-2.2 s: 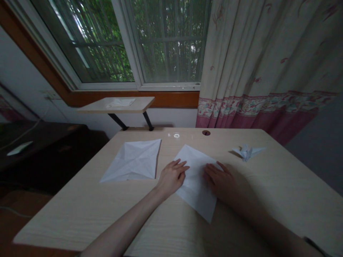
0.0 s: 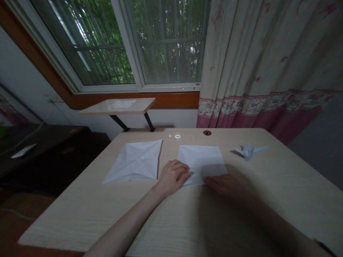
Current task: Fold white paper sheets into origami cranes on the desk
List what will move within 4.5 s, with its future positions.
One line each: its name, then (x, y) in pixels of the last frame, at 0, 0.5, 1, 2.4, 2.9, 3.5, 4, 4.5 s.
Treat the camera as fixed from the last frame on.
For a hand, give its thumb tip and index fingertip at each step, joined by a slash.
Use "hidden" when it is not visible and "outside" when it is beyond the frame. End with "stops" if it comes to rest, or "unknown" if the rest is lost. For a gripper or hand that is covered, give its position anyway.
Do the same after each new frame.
white square paper sheet: (202, 165) (201, 161) (200, 161) (198, 161) (196, 164) (194, 165) stops
left hand: (192, 173)/(190, 174) (193, 181)/(190, 183) (192, 179)/(191, 181) (191, 177)/(194, 166) (191, 177)/(195, 173) (192, 179)/(196, 174) (193, 178)/(198, 171) (193, 180)/(202, 175)
right hand: (214, 183)/(204, 183) (217, 178)/(210, 178) unknown

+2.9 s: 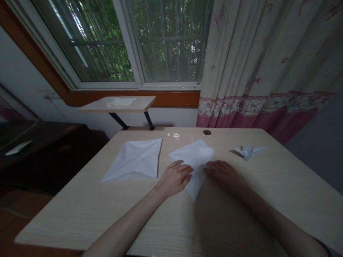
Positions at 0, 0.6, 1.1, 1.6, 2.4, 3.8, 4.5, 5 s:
right hand: (215, 172)/(204, 171) (212, 173)/(202, 170) (211, 174)/(202, 170) (211, 173)/(202, 169) (212, 170)/(211, 172) (208, 182)/(208, 186) (206, 189)/(210, 194) (207, 197)/(211, 199)

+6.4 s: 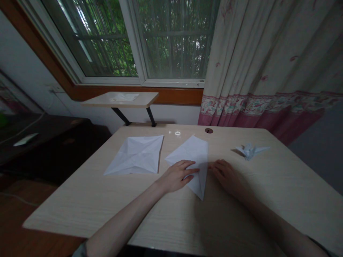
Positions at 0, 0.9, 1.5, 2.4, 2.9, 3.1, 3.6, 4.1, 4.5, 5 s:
left hand: (193, 177)/(200, 172) (193, 177)/(200, 171) (194, 177)/(201, 171) (190, 172)/(198, 168) (189, 174)/(198, 173) (189, 174)/(197, 174) (193, 175)/(197, 168) (199, 187)/(200, 174) (191, 166)/(189, 166) (184, 160)/(181, 163)
right hand: (212, 167)/(208, 170) (211, 167)/(209, 173) (211, 168)/(206, 171) (217, 165)/(210, 157) (210, 172)/(201, 164) (211, 170)/(205, 168) (208, 172)/(206, 174) (209, 170)/(206, 174) (207, 173)/(206, 173) (209, 168)/(211, 173)

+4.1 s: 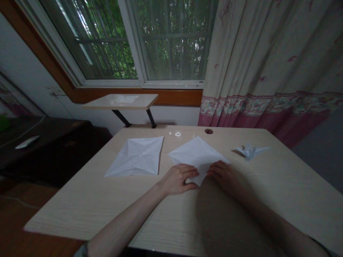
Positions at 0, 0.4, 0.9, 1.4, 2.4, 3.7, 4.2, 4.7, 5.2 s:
white square paper sheet: (198, 158) (197, 157) (194, 159) (194, 159) (195, 159) (203, 163) stops
left hand: (199, 188)/(200, 175) (191, 167)/(189, 167) (185, 161)/(181, 165) (185, 161)/(184, 152) (184, 171)/(200, 168) (187, 175)/(198, 172) (187, 175)/(196, 174) (186, 174)/(194, 173) (186, 173)/(194, 172)
right hand: (209, 171)/(207, 175) (207, 174)/(206, 174) (209, 168)/(212, 173) (210, 168)/(210, 172) (210, 172)/(203, 167) (209, 176)/(205, 175) (207, 178)/(199, 173) stops

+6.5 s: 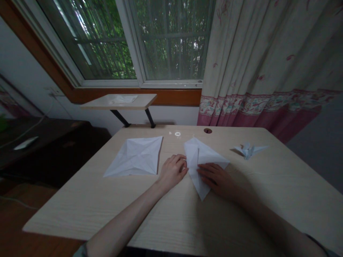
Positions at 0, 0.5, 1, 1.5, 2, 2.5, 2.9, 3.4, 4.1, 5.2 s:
left hand: (187, 168)/(186, 168) (188, 171)/(186, 169) (191, 178)/(185, 174) (194, 185)/(183, 181) (197, 196)/(185, 189) (200, 205)/(188, 193) (203, 204)/(188, 193) (197, 183)/(187, 186) (193, 174)/(190, 180) (198, 183)/(198, 177)
right hand: (204, 178)/(197, 171) (204, 179)/(197, 172) (204, 178)/(197, 171) (208, 177)/(197, 172) (207, 176)/(197, 172) (207, 176)/(197, 172) (207, 176)/(197, 171) (207, 176)/(196, 172) (208, 176)/(196, 171) (210, 171)/(201, 165)

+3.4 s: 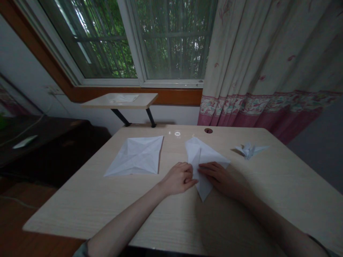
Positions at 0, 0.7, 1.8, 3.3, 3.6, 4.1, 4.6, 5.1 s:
white square paper sheet: (204, 162) (203, 162) (201, 162) (199, 161) (199, 162) (198, 159) (198, 156) (198, 156)
left hand: (198, 183)/(187, 186) (194, 174)/(191, 180) (199, 183)/(198, 177) (200, 182)/(194, 166) (199, 189)/(196, 168) (197, 178)/(196, 177) (193, 172)/(194, 171) (192, 168)/(189, 168)
right hand: (207, 176)/(197, 171) (208, 176)/(197, 171) (210, 171)/(202, 165) (208, 172)/(202, 171) (208, 175)/(201, 172) (212, 179)/(203, 174) (210, 170)/(208, 170) (213, 160)/(215, 165)

